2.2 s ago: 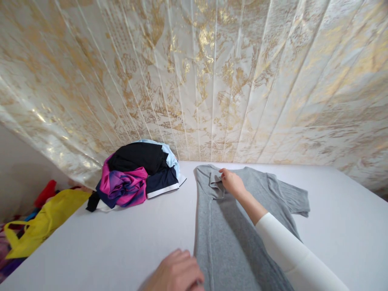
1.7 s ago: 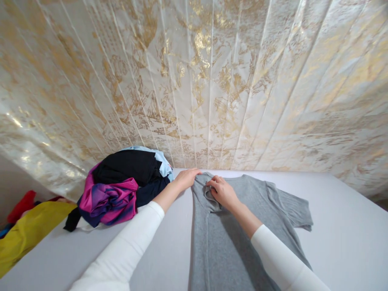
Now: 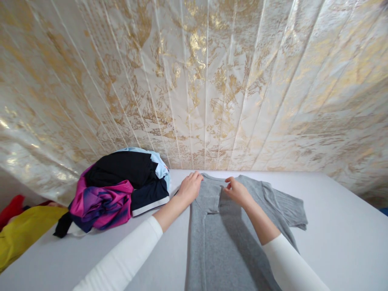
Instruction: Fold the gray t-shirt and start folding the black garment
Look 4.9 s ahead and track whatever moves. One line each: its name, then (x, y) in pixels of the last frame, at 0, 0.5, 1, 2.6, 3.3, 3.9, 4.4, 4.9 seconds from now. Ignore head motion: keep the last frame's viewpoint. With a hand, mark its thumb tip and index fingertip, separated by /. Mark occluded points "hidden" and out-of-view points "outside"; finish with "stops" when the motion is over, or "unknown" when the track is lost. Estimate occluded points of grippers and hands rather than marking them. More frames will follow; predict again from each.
gray t-shirt: (235, 229) (234, 229) (233, 230) (249, 264) (247, 264) (249, 245) (239, 241) (235, 238)
left hand: (199, 186)/(203, 185) (208, 208)/(211, 210) (196, 201)/(205, 196) outside unknown
right hand: (227, 189)/(225, 183) (220, 184)/(219, 182) (218, 190)/(211, 182) (211, 270)/(195, 243) outside (215, 239)/(202, 230) (197, 183)/(196, 180) (192, 174)/(193, 176)

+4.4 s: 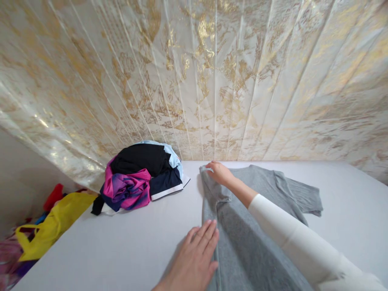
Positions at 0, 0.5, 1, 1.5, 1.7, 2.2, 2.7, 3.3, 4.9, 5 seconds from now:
gray t-shirt: (250, 222) (246, 220) (245, 217) (252, 221) (252, 218) (244, 213) (228, 214) (227, 210) (229, 238) (230, 242)
left hand: (215, 261)/(219, 232) (220, 243)/(218, 213) (218, 244)/(216, 214) (235, 215)/(234, 198) (241, 201)/(243, 190) (238, 195)/(231, 181) (223, 190)/(220, 177) (229, 172)/(228, 170) (251, 190)/(250, 192) (249, 191)/(249, 193)
right hand: (208, 172)/(206, 169) (202, 164)/(203, 166) (208, 174)/(206, 170) (299, 183)/(301, 181) (297, 183)/(301, 186) (253, 169)/(254, 167) (266, 165)/(258, 163) (249, 165)/(245, 167) unknown

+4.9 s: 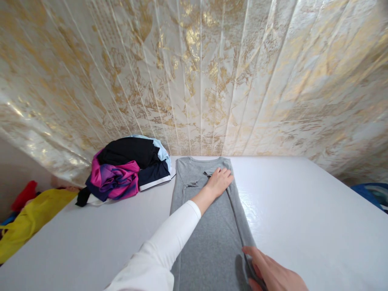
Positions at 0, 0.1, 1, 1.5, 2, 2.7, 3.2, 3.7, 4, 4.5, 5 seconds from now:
gray t-shirt: (210, 220) (209, 221) (209, 226) (208, 227) (209, 225) (209, 223) (207, 212) (206, 205) (210, 205) (208, 207) (208, 200)
left hand: (229, 179)/(229, 181) (227, 180)/(227, 181) (271, 271)/(267, 264) (267, 274)/(266, 268) outside outside unknown

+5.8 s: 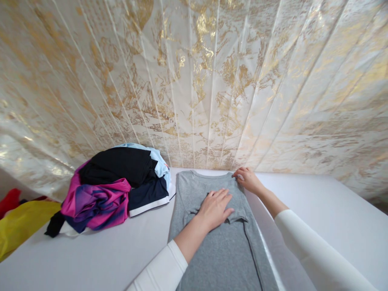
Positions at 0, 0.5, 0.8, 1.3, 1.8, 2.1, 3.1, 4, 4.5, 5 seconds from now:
left hand: (233, 208)/(233, 196) (230, 204)/(228, 192) (233, 207)/(231, 194) (232, 204)/(232, 193) (234, 207)/(235, 199) (204, 197)/(213, 188) (220, 186)/(217, 186) (203, 186)/(207, 180) (204, 189)/(205, 183) (217, 188)/(214, 187)
right hand: (240, 178)/(234, 178) (242, 177)/(236, 178) (243, 176)/(239, 178) (240, 178)/(236, 178) (242, 178)/(241, 177) (241, 183)/(235, 173) (243, 185)/(238, 175) (229, 188)/(232, 177) (232, 188)/(231, 176) (232, 202)/(226, 187)

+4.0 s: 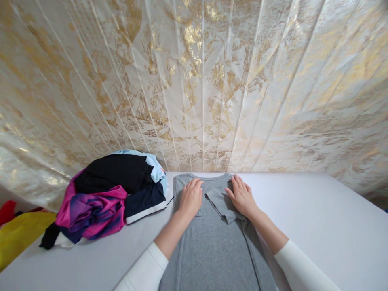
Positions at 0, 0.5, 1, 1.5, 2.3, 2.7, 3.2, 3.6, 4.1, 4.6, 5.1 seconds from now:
left hand: (199, 188)/(204, 183) (201, 192)/(202, 185) (214, 190)/(211, 189) (216, 190)/(213, 187) (221, 185)/(218, 183) (222, 185)/(219, 183) (209, 178)/(209, 177) (219, 193)/(215, 186) (222, 202)/(225, 197) (231, 232)/(234, 225) (234, 233)/(237, 225)
right hand: (225, 189)/(229, 178) (229, 189)/(227, 178) (229, 204)/(222, 189) (236, 220)/(226, 218) (238, 226)/(227, 220) (237, 212)/(230, 205) (234, 191)/(227, 186) (229, 193)/(220, 191) (223, 196)/(220, 187) (226, 196)/(223, 185) (242, 186)/(236, 181)

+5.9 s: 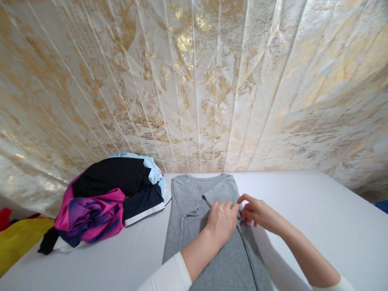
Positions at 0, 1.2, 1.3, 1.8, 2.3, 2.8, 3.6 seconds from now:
gray t-shirt: (209, 232) (208, 233) (209, 234) (209, 234) (209, 234) (210, 234) (214, 244)
left hand: (236, 216)/(236, 211) (243, 248)/(238, 221) (227, 239)/(228, 217) (190, 223)/(197, 213) (191, 227)/(198, 214) (193, 238)/(188, 212) (191, 237)/(185, 213)
right hand: (247, 215)/(239, 206) (240, 213)/(235, 209) (241, 215)/(236, 213) (236, 225)/(228, 220) (227, 204)/(226, 204) (240, 209)/(237, 207) (266, 221)/(258, 215)

